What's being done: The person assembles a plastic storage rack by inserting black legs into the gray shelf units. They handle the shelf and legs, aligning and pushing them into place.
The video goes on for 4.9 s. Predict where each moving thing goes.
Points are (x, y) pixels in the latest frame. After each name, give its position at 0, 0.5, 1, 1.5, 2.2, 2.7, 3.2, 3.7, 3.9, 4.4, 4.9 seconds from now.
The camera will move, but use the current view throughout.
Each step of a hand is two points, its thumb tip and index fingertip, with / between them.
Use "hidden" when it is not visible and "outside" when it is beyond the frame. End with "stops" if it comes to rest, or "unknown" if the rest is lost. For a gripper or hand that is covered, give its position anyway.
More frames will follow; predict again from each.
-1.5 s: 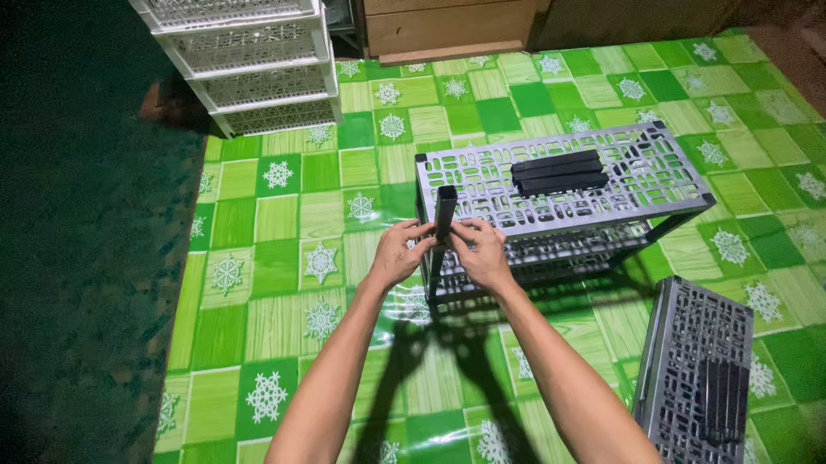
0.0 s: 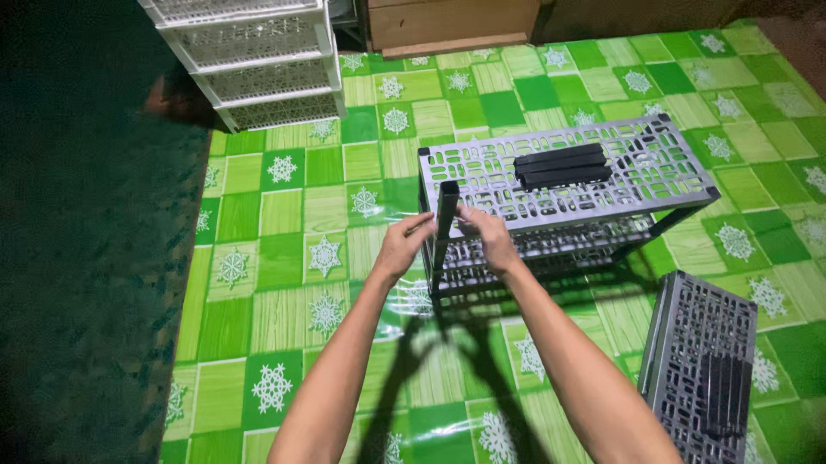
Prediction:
left hand: (437, 223)/(436, 211) (442, 184)/(434, 186) (440, 185)/(446, 190) (440, 186)/(444, 185) (441, 164)/(425, 174) (448, 173)/(446, 183) (437, 184)/(444, 182) (421, 185)/(428, 194) (422, 184)/(407, 191) (426, 193)/(426, 217) (424, 193)/(427, 218)
right hand: (468, 210)/(451, 205) (466, 184)/(461, 181) (465, 186)/(457, 182) (463, 185)/(456, 188) (455, 194)/(462, 188) (453, 194)/(456, 188) (461, 191)/(456, 184) (459, 160)/(455, 172) (442, 127)/(451, 157) (406, 142)/(445, 156) (411, 150)/(444, 160)

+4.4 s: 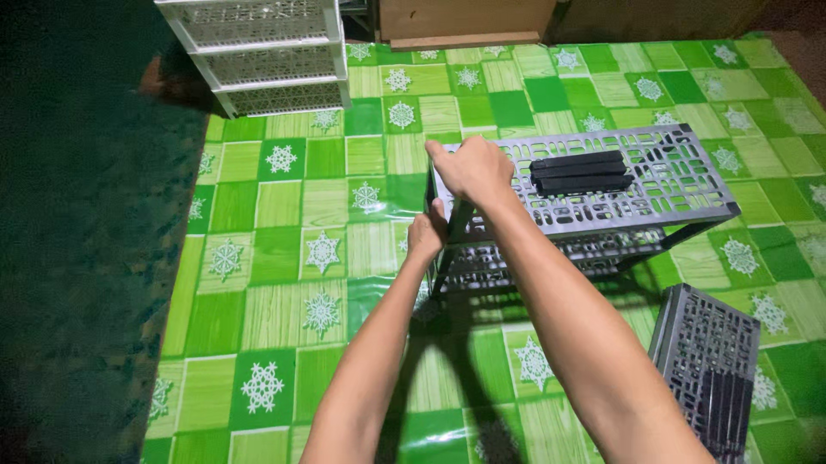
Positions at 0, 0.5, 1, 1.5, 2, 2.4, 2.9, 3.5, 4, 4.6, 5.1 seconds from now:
gray plastic shelf rack: (582, 192) (580, 192) (576, 195) (582, 191) (580, 189) (584, 186) (578, 181) (583, 181) (581, 182) (563, 167) (521, 143)
black plastic leg: (460, 215) (458, 215) (457, 217) (466, 202) (465, 197) (472, 192) (481, 184) stops
black plastic leg: (585, 184) (585, 184) (585, 184) (585, 184) (585, 184) (585, 184) (585, 185) (580, 192) (518, 235) (509, 237) (524, 226)
left hand: (438, 197)/(436, 221) (436, 198)/(437, 223) (435, 203)/(441, 213) (445, 197)/(436, 200) (440, 199)/(434, 200) (446, 198)/(434, 199) (462, 192)/(456, 174) (456, 195)/(445, 175) (461, 159)/(441, 132) (437, 169)/(420, 147) (416, 175)/(390, 161)
right hand: (427, 147)/(465, 162) (431, 155)/(463, 167) (426, 144)/(443, 162) (439, 186)/(450, 202) (443, 177)/(443, 194) (448, 195)/(450, 203) (547, 185)/(551, 176) (550, 197)/(556, 171) (502, 229)/(509, 203) (496, 239)/(493, 209) (498, 212)/(508, 190)

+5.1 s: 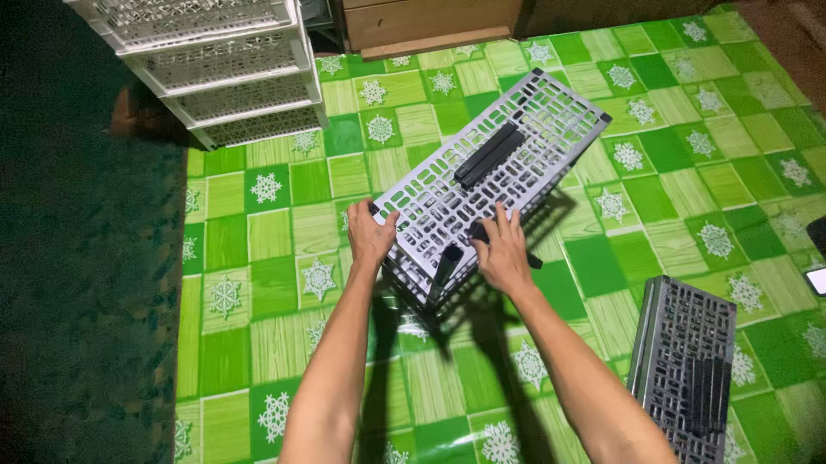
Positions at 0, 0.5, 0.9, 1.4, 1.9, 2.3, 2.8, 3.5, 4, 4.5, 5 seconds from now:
gray plastic shelf rack: (490, 175) (480, 173) (481, 173) (476, 162) (481, 163) (485, 164) (481, 171) (480, 169) stops
black plastic leg: (503, 245) (488, 239) (468, 274) (503, 269) (546, 271) (527, 280) (488, 245) (463, 231) (472, 234) (447, 236) (442, 239)
left hand: (396, 214)/(370, 202) (392, 222)/(365, 210) (382, 219)/(366, 215) (402, 226)/(386, 229) (437, 245)/(424, 245) (429, 252)/(429, 248) (428, 262)/(424, 246) stops
right hand: (476, 242)/(483, 221) (476, 235)/(488, 218) (437, 285)/(471, 257) (472, 272)/(499, 256) (519, 263)/(540, 261) (508, 275)/(514, 270) (478, 236)/(486, 216) (453, 243)/(467, 231) (456, 251)/(455, 237) (442, 258)/(443, 243) (444, 258)/(440, 243)

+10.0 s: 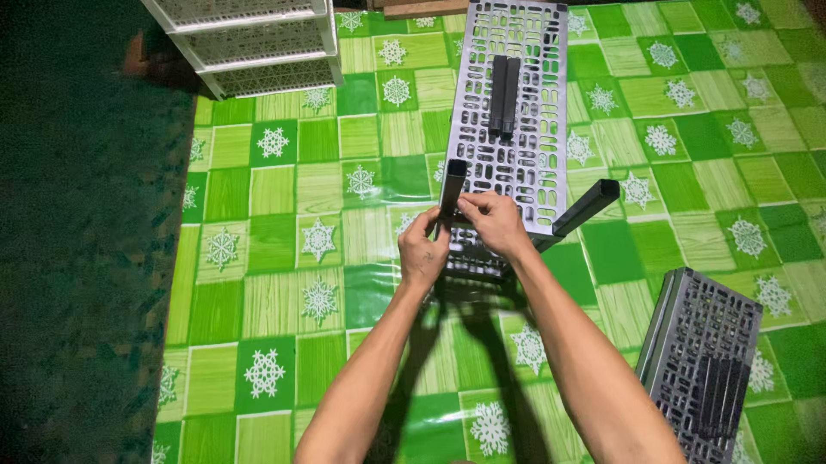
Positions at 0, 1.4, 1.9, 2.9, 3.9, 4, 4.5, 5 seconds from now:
left hand: (446, 222)/(441, 207) (442, 221)/(443, 194) (448, 223)/(446, 196) (435, 222)/(436, 202) (433, 227)/(433, 211) (441, 219)/(439, 201) (440, 166)/(440, 165) (448, 169)/(448, 169)
right hand: (462, 204)/(459, 196) (464, 204)/(459, 194) (462, 201)/(460, 197) (446, 206)/(443, 194) (445, 215)/(449, 193) (449, 220)/(450, 196) (469, 167)/(451, 162) (475, 174)/(463, 168)

